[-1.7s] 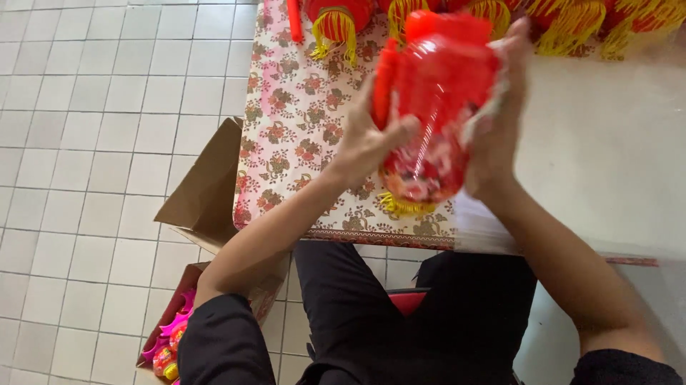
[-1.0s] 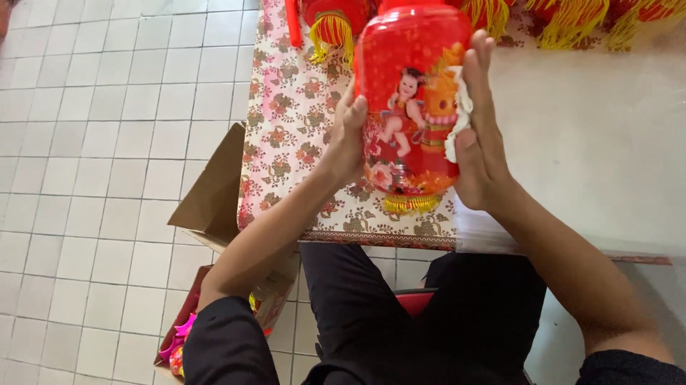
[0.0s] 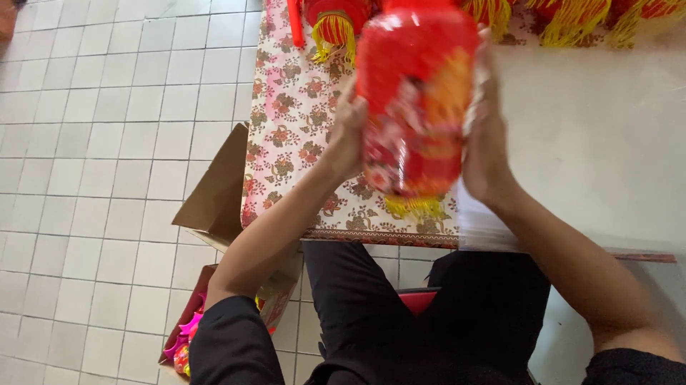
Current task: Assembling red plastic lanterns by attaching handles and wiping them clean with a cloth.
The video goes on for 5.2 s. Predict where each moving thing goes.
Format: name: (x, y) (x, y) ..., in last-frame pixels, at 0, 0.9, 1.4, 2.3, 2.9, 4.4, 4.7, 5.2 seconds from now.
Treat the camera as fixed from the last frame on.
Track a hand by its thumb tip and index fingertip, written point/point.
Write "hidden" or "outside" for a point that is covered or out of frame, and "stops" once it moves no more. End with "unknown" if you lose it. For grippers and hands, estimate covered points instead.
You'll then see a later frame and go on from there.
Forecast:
red plastic lantern with handle and yellow fringe: (416, 102) (403, 81) (434, 108) (402, 88) (427, 123) (403, 116) (433, 133) (468, 129)
crumpled white cloth: (476, 96) (433, 146) (475, 103) (413, 175) (484, 133) (466, 131) (502, 92) (510, 43)
left hand: (377, 94)/(388, 70) (344, 74)/(379, 75) (389, 128)/(410, 91) (376, 126)/(422, 117) (371, 127)/(421, 115) (331, 117)/(389, 89) (401, 181)/(423, 128) (413, 144)/(415, 76)
right hand: (492, 78)/(452, 46) (441, 157)/(431, 114) (474, 129)/(510, 51) (405, 194)/(412, 153) (481, 157)/(493, 111) (465, 141)/(459, 63) (511, 102)/(478, 40) (563, 86)/(520, 35)

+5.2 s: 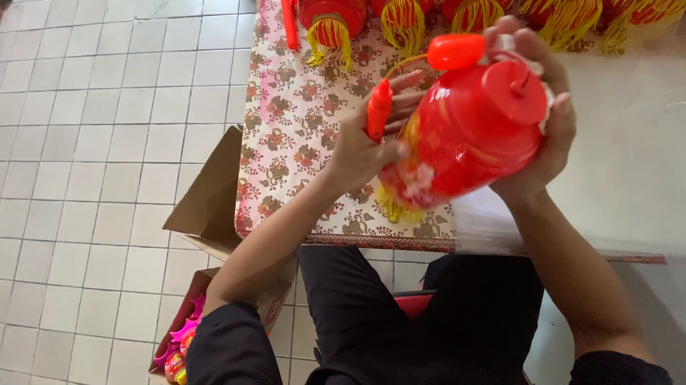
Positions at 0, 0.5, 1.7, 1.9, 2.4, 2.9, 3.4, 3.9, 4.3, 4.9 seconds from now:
red plastic lantern with handle and yellow fringe: (466, 134) (456, 114) (434, 129) (437, 129) (447, 119) (454, 98) (460, 107) (455, 109) (454, 126) (457, 158)
crumpled white cloth: (509, 48) (538, 78) (501, 72) (513, 85) (520, 91) (501, 117) (471, 134) (470, 128) (509, 122) (533, 113)
left hand: (411, 148)/(413, 80) (427, 176)/(411, 92) (384, 149)/(407, 131) (390, 166)/(406, 134) (428, 170)/(410, 119) (442, 169)/(384, 100) (441, 178)/(396, 103) (443, 180)/(387, 103) (430, 189)/(406, 111) (403, 197)/(410, 165)
right hand: (562, 91)/(519, 40) (544, 121)/(538, 57) (512, 104)/(487, 45) (530, 114)/(497, 51) (524, 109)/(526, 41) (482, 143)/(555, 63) (437, 164)/(475, 137) (469, 174)/(463, 146) (527, 159)/(507, 133) (564, 132)/(534, 110)

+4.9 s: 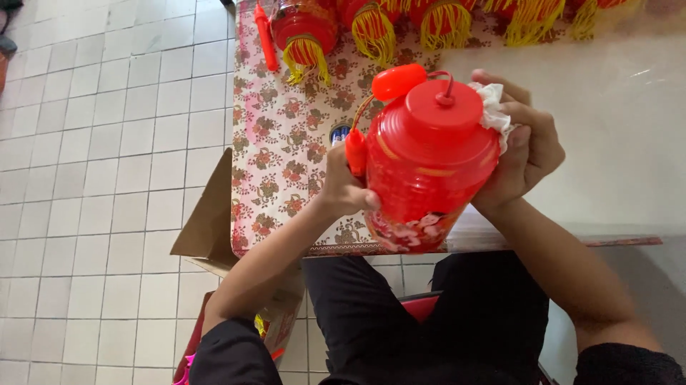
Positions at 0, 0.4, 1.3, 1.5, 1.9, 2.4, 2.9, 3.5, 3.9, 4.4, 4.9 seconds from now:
red plastic lantern with handle and yellow fringe: (429, 160) (420, 168) (437, 194) (431, 203) (426, 197) (426, 159) (422, 127) (414, 117) (421, 132) (426, 121) (427, 119)
crumpled white cloth: (493, 111) (485, 110) (424, 137) (416, 155) (423, 131) (446, 78) (460, 102) (456, 96) (475, 92) (493, 82) (489, 112)
left hand: (381, 204)/(389, 171) (369, 196)/(386, 166) (398, 221)/(401, 187) (401, 222)/(410, 196) (390, 209)/(401, 184) (381, 193)/(398, 150) (409, 189)/(368, 112) (408, 177)/(356, 112) (402, 192)/(369, 115) (415, 182)/(367, 107) (420, 183)/(370, 110)
right hand: (523, 126)/(495, 108) (514, 130)/(493, 106) (511, 108)/(468, 99) (505, 124)/(460, 113) (497, 129)/(446, 116) (493, 97)/(464, 87) (493, 130)/(473, 114) (475, 138)/(454, 109) (504, 116)/(477, 97) (514, 98)/(520, 79) (496, 114)/(471, 88)

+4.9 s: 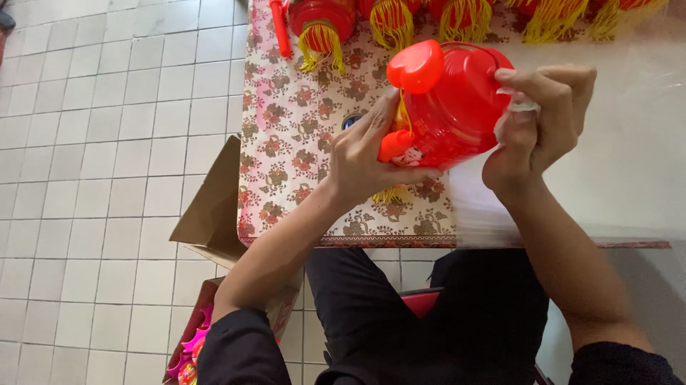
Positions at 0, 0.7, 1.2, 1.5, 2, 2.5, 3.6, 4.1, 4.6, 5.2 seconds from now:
red plastic lantern with handle and yellow fringe: (450, 109) (414, 92) (366, 75) (361, 74) (364, 74) (374, 78) (388, 71) (383, 71) (377, 69) (376, 72)
crumpled white cloth: (520, 103) (486, 111) (426, 128) (416, 136) (412, 138) (427, 132) (432, 117) (438, 120) (440, 128) (421, 128)
left hand: (437, 174)/(392, 98) (405, 135)/(374, 106) (328, 77)/(359, 84) (328, 75)/(347, 87) (333, 76)/(353, 84) (329, 69)/(362, 70) (349, 85)/(379, 86) (348, 80)/(372, 85) (326, 71)/(371, 73) (368, 88)/(376, 93)
right hand: (527, 104)/(502, 77) (472, 116)/(486, 111) (400, 157)/(415, 126) (397, 150)/(402, 122) (400, 146)/(404, 126) (413, 141)/(452, 105) (449, 143)/(425, 98) (419, 125)/(442, 115) (420, 123)/(435, 128) (406, 132)/(424, 126)

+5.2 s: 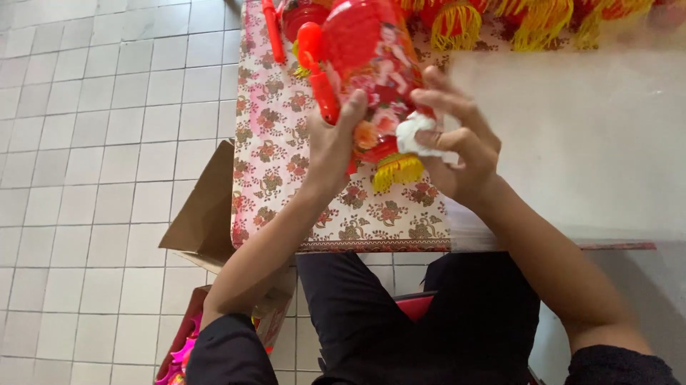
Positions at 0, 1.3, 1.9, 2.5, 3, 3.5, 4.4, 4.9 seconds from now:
red plastic lantern with handle and yellow fringe: (373, 80) (375, 85) (391, 89) (377, 92) (305, 88) (378, 34) (383, 41) (340, 35)
crumpled white cloth: (418, 136) (447, 125) (446, 161) (425, 180) (449, 160) (420, 137) hidden hidden
left hand: (366, 97)/(372, 101) (301, 102)/(373, 84) (336, 128)/(392, 111) (329, 115)/(379, 86) (289, 123)/(297, 108) (363, 50)/(331, 19) (373, 87)/(346, 39) (299, 59)/(297, 54)
right hand: (403, 139)/(421, 134) (430, 133)/(458, 120) (432, 156)/(447, 161) (414, 176)/(425, 166) (435, 165)/(462, 147) (440, 115)/(421, 121) (405, 120)/(418, 121) (397, 145)/(408, 151)

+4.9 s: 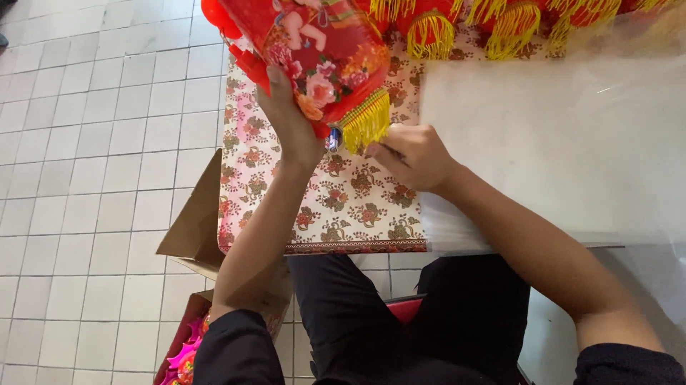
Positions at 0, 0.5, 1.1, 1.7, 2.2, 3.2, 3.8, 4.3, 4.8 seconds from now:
red plastic lantern with handle and yellow fringe: (313, 48) (326, 62) (321, 57) (297, 57) (320, 63) (310, 61) (419, 75) (432, 78) (432, 79)
left hand: (272, 72)/(275, 66) (332, 92)/(266, 65) (329, 88)/(253, 51) (281, 96)/(251, 75) (307, 102)/(249, 43) (273, 75)/(248, 54) (362, 86)/(354, 41) (321, 68)/(336, 51) (323, 71)/(342, 47)
right hand: (370, 151)/(384, 157) (385, 133)/(403, 145) (362, 153)/(387, 139) (380, 133)/(389, 147) (385, 139)/(399, 150) (383, 135)/(404, 156) (435, 119)/(456, 44) (452, 116)/(468, 51) (451, 110)/(469, 53)

